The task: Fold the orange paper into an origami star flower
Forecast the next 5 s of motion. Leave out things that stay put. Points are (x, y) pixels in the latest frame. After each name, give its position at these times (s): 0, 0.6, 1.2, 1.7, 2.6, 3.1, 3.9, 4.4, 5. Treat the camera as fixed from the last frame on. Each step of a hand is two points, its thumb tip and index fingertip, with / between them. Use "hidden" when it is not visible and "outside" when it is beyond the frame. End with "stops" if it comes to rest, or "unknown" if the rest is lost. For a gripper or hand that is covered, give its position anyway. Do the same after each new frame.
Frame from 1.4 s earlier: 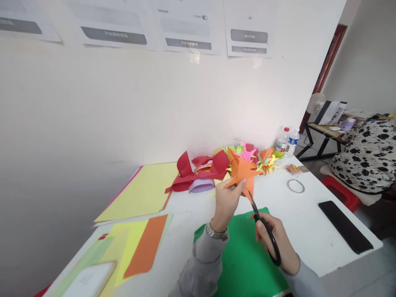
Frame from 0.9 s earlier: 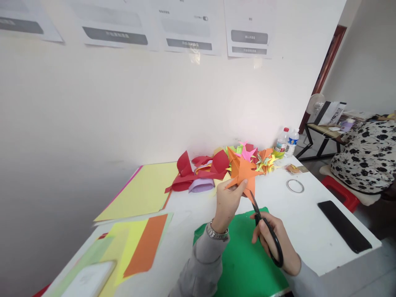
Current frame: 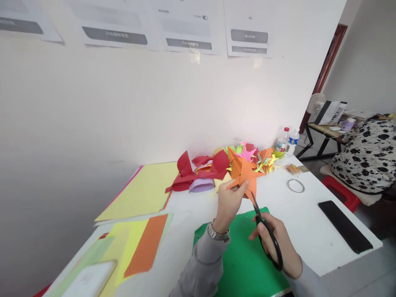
orange origami star flower: (247, 176) (247, 176) (247, 175) (247, 175) (247, 175) (247, 175) (241, 171) stops
black scissors: hidden (265, 228) (265, 228) (265, 228) (264, 228) (264, 229) (273, 229) (285, 204) (291, 191)
left hand: (250, 182)/(249, 185) (250, 181)/(249, 185) (250, 181)/(249, 185) (250, 182)/(249, 185) (250, 182)/(249, 184) (250, 182)/(249, 184) (242, 177)/(241, 177) (242, 177)/(243, 182) (245, 178)/(242, 186)

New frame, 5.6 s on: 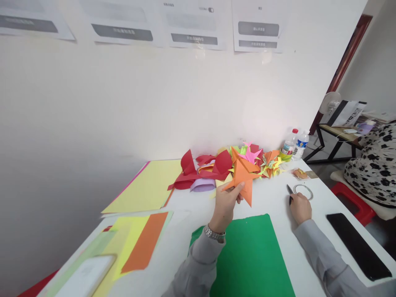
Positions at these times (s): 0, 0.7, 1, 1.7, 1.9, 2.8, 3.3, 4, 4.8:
orange origami star flower: (243, 178) (243, 198) (246, 198) (249, 193) (251, 191) (250, 191) (247, 193) (254, 195) (255, 194)
left hand: (246, 183)/(241, 191) (245, 197)/(247, 197) (245, 195)/(250, 201) (249, 199)/(249, 201) (249, 198)/(249, 198) (248, 201)/(251, 194) (247, 196)/(249, 195) (251, 201)/(250, 196) (251, 203)/(250, 202)
right hand: (293, 199)/(290, 200) (249, 194)/(253, 203) (251, 197)/(254, 204) (252, 196)/(252, 196) (253, 194)/(253, 195) (253, 195)/(252, 197) (252, 195)/(253, 191) stops

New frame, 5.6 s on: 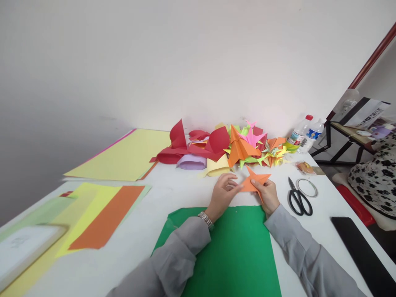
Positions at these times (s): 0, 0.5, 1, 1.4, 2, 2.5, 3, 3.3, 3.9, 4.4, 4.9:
left hand: (241, 185)/(239, 183) (248, 193)/(250, 190) (246, 191)/(248, 189) (247, 190)/(246, 185) (247, 188)/(245, 186) (245, 187)/(243, 191) (243, 183)/(241, 188) (249, 195)/(246, 189) (246, 189)/(243, 192) stops
right hand: (252, 180)/(252, 181) (253, 179)/(251, 183) (252, 180)/(252, 185) (250, 184)/(251, 184) (248, 185)/(248, 189) (247, 188)/(247, 185) (247, 189)/(247, 185) (248, 189)/(249, 188) (248, 192)/(246, 188) stops

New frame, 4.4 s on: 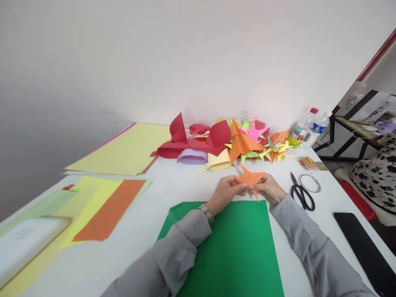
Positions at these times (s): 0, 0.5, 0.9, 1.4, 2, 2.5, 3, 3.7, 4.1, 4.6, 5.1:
left hand: (249, 184)/(244, 187) (249, 184)/(243, 187) (248, 182)/(242, 186) (249, 182)/(242, 185) (247, 180)/(237, 180) (247, 181)/(238, 177) (250, 186)/(240, 177) (249, 184)/(239, 177) (247, 183)/(241, 175) stops

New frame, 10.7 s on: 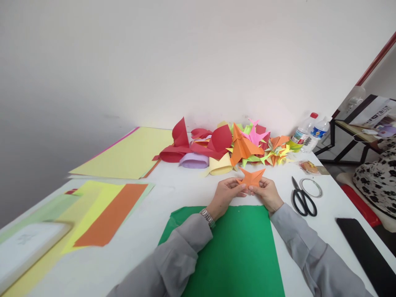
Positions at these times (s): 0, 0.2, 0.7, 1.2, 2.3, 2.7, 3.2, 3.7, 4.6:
left hand: (248, 185)/(245, 183) (247, 181)/(246, 188) (245, 180)/(244, 188) (244, 183)/(245, 187) (248, 190)/(245, 174) (245, 188)/(248, 186) (247, 189)/(243, 189) (249, 189)/(238, 181) (248, 189)/(241, 180)

